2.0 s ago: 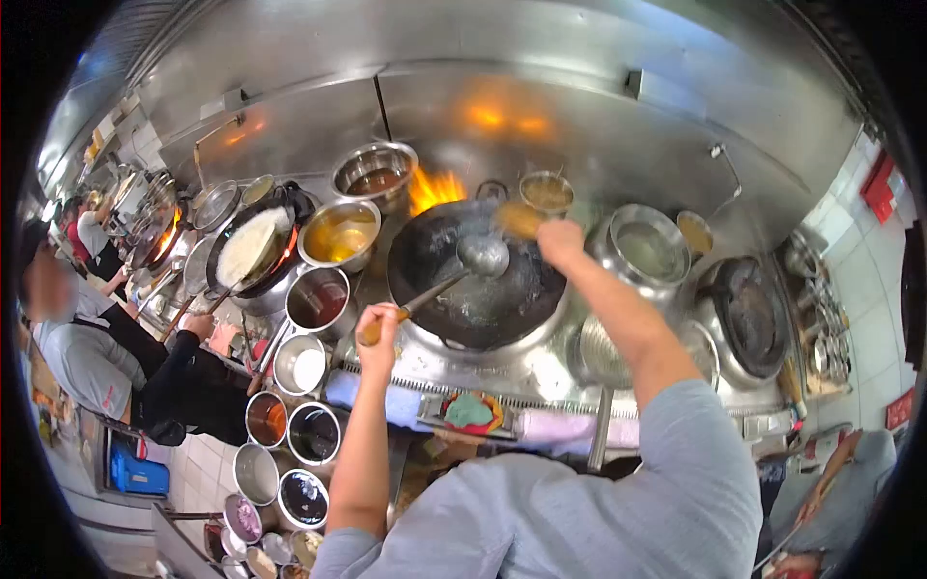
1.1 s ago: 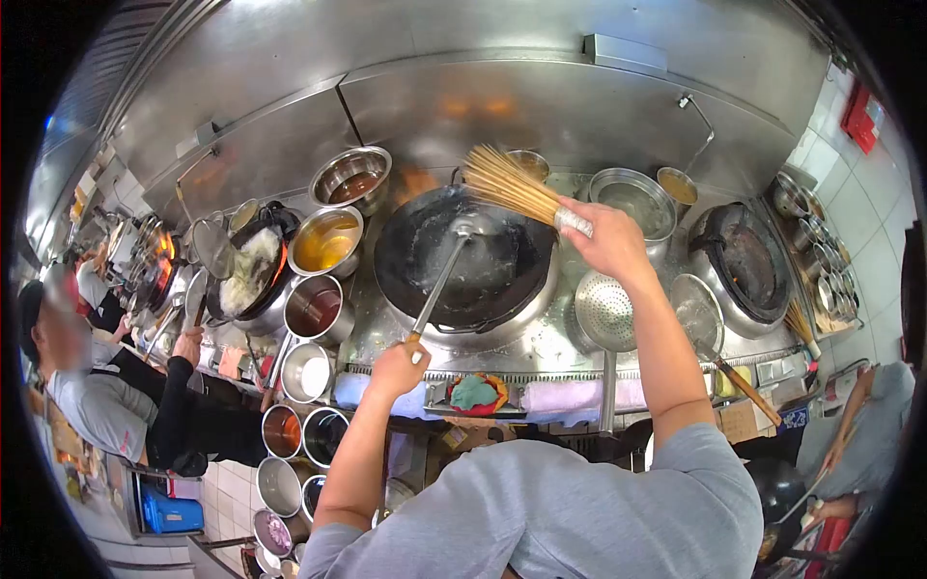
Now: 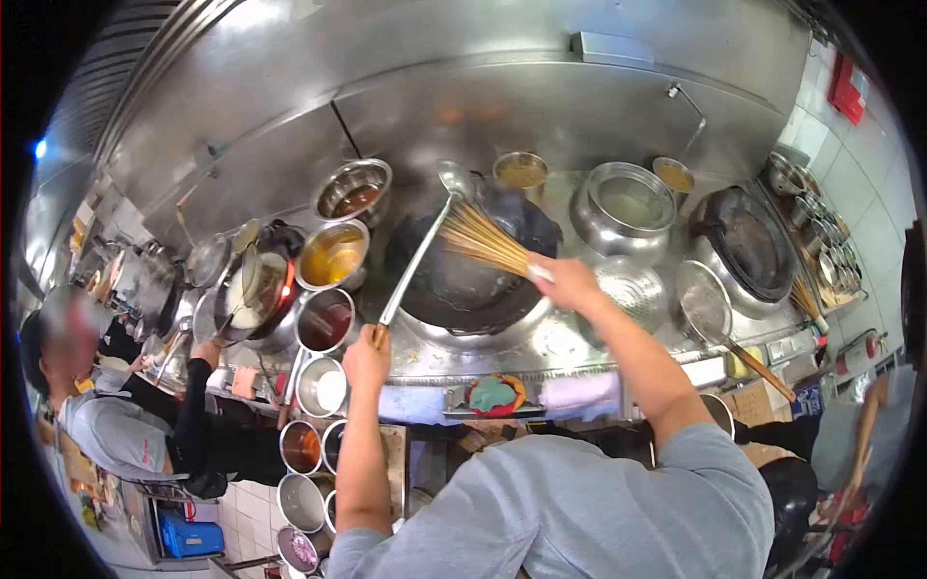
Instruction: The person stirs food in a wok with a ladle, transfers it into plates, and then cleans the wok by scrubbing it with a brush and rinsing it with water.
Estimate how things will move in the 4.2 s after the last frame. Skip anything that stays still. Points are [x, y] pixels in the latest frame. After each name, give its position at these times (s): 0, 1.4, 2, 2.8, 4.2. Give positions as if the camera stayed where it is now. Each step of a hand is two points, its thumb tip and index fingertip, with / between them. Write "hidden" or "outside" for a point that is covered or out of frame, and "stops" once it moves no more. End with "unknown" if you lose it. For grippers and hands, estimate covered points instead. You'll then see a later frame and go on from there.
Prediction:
steel ladle with wooden grip: [423, 246] [588, 313] [638, 368] [623, 319] [623, 319]
bamboo wok brush: [494, 243] [697, 338] [679, 323] [435, 249] [470, 212]
left hand: [386, 329]/[377, 329] [558, 404]/[559, 359] [649, 444]/[659, 432] [483, 328]/[475, 334] [486, 326]/[474, 333]
right hand: [538, 278]/[532, 252] [705, 366]/[704, 354] [692, 374]/[702, 348] [449, 265]/[452, 256] [490, 228]/[493, 219]

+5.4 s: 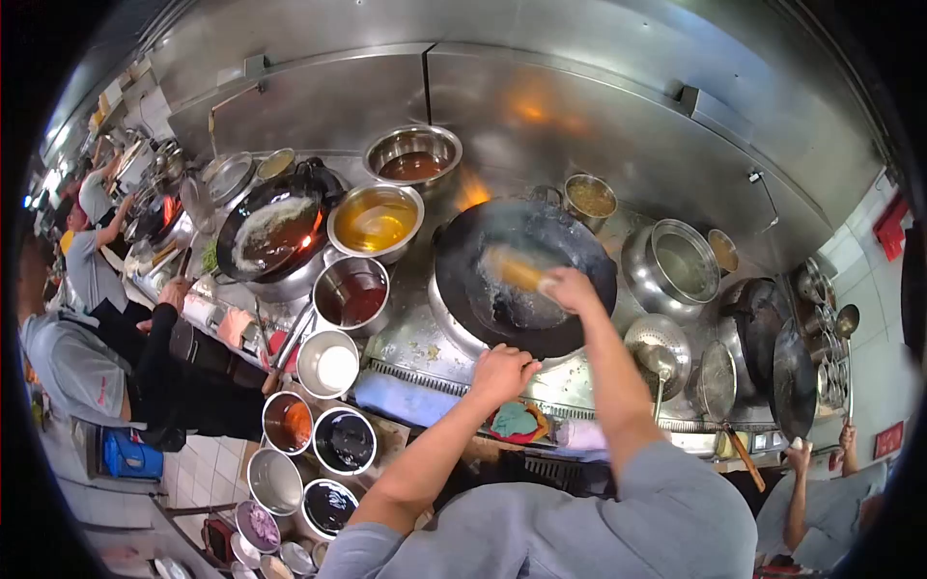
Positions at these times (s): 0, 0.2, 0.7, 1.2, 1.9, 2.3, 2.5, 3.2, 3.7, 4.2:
steel ladle with wooden grip: [660, 391] [660, 391] [660, 391] [660, 391] [660, 391] [660, 391] [660, 391] [660, 391] [660, 391] [653, 411]
bamboo wok brush: [523, 274] [494, 288] [545, 274] [626, 314] [662, 351] [672, 354] [670, 350] [649, 352] [632, 383] [608, 403]
black two-handled wok: [524, 278] [522, 275] [526, 276] [516, 280] [523, 294] [523, 306] [523, 302] [510, 271] [515, 279] [568, 333]
left hand: [537, 362]/[527, 360] [534, 361]/[522, 359] [533, 360]/[519, 361] [539, 369]/[521, 363] [536, 388]/[519, 388] [537, 393]/[511, 396] [533, 385]/[506, 389] [536, 341]/[507, 361] [499, 334]/[495, 366] [562, 430]/[525, 439]
right hand: [543, 291]/[547, 280] [516, 309]/[520, 293] [569, 282]/[570, 271] [632, 358]/[646, 326] [658, 389]/[676, 368] [669, 389]/[687, 369] [669, 387]/[687, 366] [654, 395]/[670, 372] [652, 410]/[655, 388] [638, 482]/[654, 470]

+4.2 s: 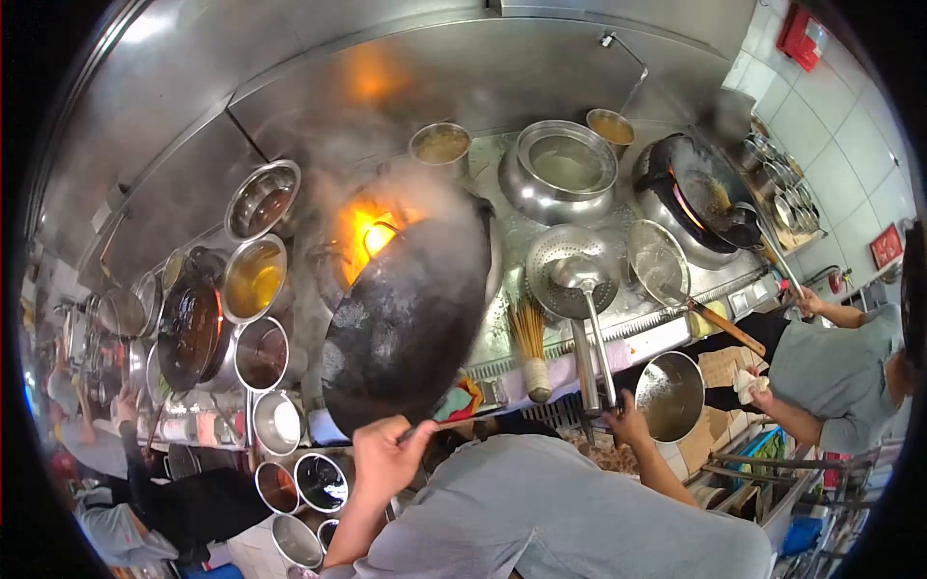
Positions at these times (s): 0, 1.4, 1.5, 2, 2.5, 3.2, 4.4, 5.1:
steel ladle with wooden grip: [595, 326] [570, 174] [562, 202] [443, 307] [505, 245] [605, 200] [613, 225] [625, 314]
bamboo wok brush: [530, 345] [530, 345] [530, 345] [530, 345] [530, 345] [509, 354] [516, 342] [516, 342]
black two-handled wok: [407, 318] [395, 260] stops
perforated steel skimmer: [572, 271] [572, 271] [572, 271] [572, 271] [572, 271] [572, 271] [572, 267] [560, 253]
left hand: [432, 422]/[398, 444] [431, 342]/[424, 335] [431, 342]/[424, 335] [432, 344]/[422, 342] [457, 376]/[452, 356] [507, 364]/[504, 341] [592, 352]/[592, 359] [544, 364]/[539, 362]
right hand: [607, 408]/[621, 387] [568, 240]/[572, 226] [560, 288]/[569, 261] [500, 398]/[503, 373] [550, 331]/[554, 310] [632, 216]/[631, 219] [657, 255]/[638, 252] [618, 397]/[627, 371]

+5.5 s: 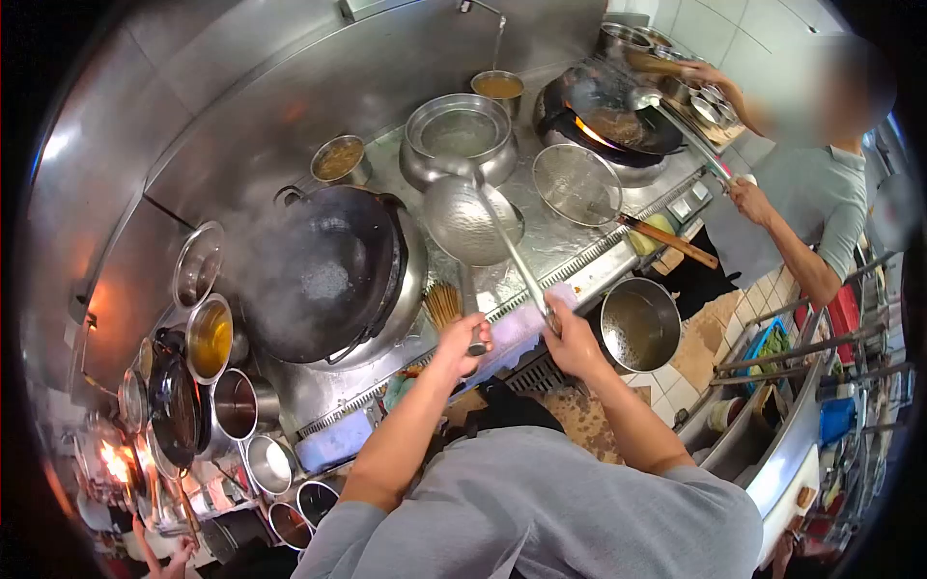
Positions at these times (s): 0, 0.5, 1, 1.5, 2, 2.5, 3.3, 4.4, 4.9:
steel ladle with wooden grip: [507, 243] [477, 135] [498, 154] [534, 311] [496, 267] [487, 281] stops
bamboo wok brush: [445, 310] [445, 310] [445, 310] [416, 288] [448, 315] [448, 313] [297, 148] [320, 163] [312, 166]
perforated steel skimmer: [471, 220] [466, 219] [454, 210] stops
left hand: [484, 311]/[481, 317] [483, 287]/[491, 291] [482, 368]/[476, 339] [424, 296]/[417, 276] [481, 356]/[479, 335] [352, 343]/[346, 349] [359, 343]/[351, 348] [358, 341]/[351, 339] [352, 344]/[346, 338]
right hand: [549, 327]/[551, 294] [493, 173]/[493, 162] [537, 159]/[537, 161] [554, 382]/[554, 354] [555, 337]/[547, 306] [452, 347]/[447, 316] [308, 175]/[311, 154] [328, 207]/[337, 191] [323, 193]/[324, 177]

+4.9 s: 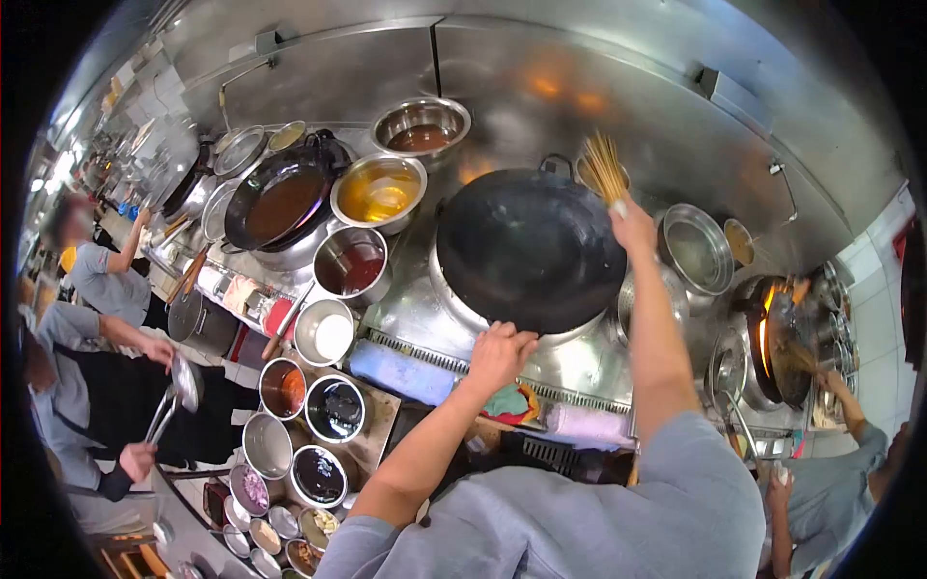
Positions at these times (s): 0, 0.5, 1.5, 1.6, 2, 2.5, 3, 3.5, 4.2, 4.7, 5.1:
steel ladle with wooden grip: [648, 389] [648, 389] [648, 389] [648, 389] [648, 389] [648, 389] [648, 389] [653, 388] [739, 294] [728, 305] [724, 419]
bamboo wok brush: [608, 174] [615, 223] [671, 288] [659, 308] [655, 366] [646, 393] [595, 382] [595, 382] [595, 382] [595, 382] [600, 375]
left hand: [536, 342]/[534, 331] [535, 342]/[533, 333] [527, 339]/[523, 333] [526, 338]/[523, 333] [527, 338]/[523, 334] [485, 360]/[490, 356] [502, 463]/[496, 458] [539, 453]/[533, 440] [527, 465]/[520, 456] [562, 446]/[568, 426] [589, 429]/[611, 414]
right hand: [610, 209]/[618, 197] [639, 240]/[643, 236] [683, 333]/[696, 305] [671, 364]/[686, 335] [671, 413]/[678, 395] [646, 442]/[662, 415] [606, 429]/[615, 411] [638, 451]/[650, 443] [723, 342]/[727, 337] [748, 325]/[733, 312] [712, 454]/[709, 451]

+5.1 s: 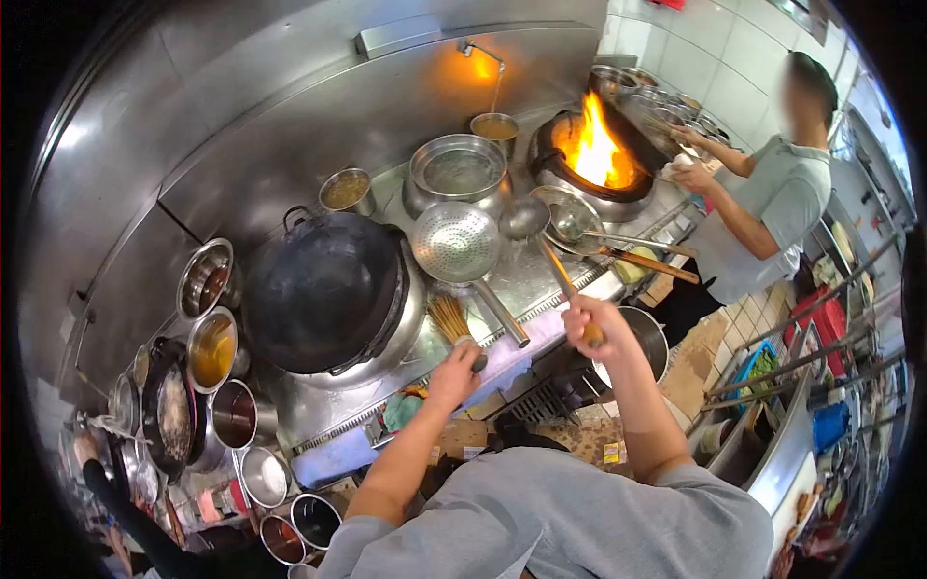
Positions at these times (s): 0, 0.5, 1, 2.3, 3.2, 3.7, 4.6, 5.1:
steel ladle with wooden grip: [552, 262] [540, 268] [471, 186] [426, 392] [500, 308] stops
green cloth: [401, 411] [401, 411] [401, 411] [442, 485] [448, 534] [484, 571] [474, 572] [476, 573]
red and yellow cloth: [416, 395] [416, 395] [416, 395] [416, 395] [404, 411] [339, 443] [309, 414] [293, 415]
left hand: [476, 373]/[478, 347] [477, 343]/[469, 318] [440, 398]/[430, 377] [449, 477]/[453, 476] [459, 531]/[453, 536] [488, 565]/[488, 566] [481, 569]/[482, 568] [481, 572]/[482, 569]
right hand: [573, 296]/[570, 296] [579, 336]/[570, 325] [478, 197]/[478, 203] [484, 430]/[466, 427] [406, 429]/[392, 417] [327, 447]/[320, 443] [300, 424]/[298, 417] [284, 415]/[278, 411]

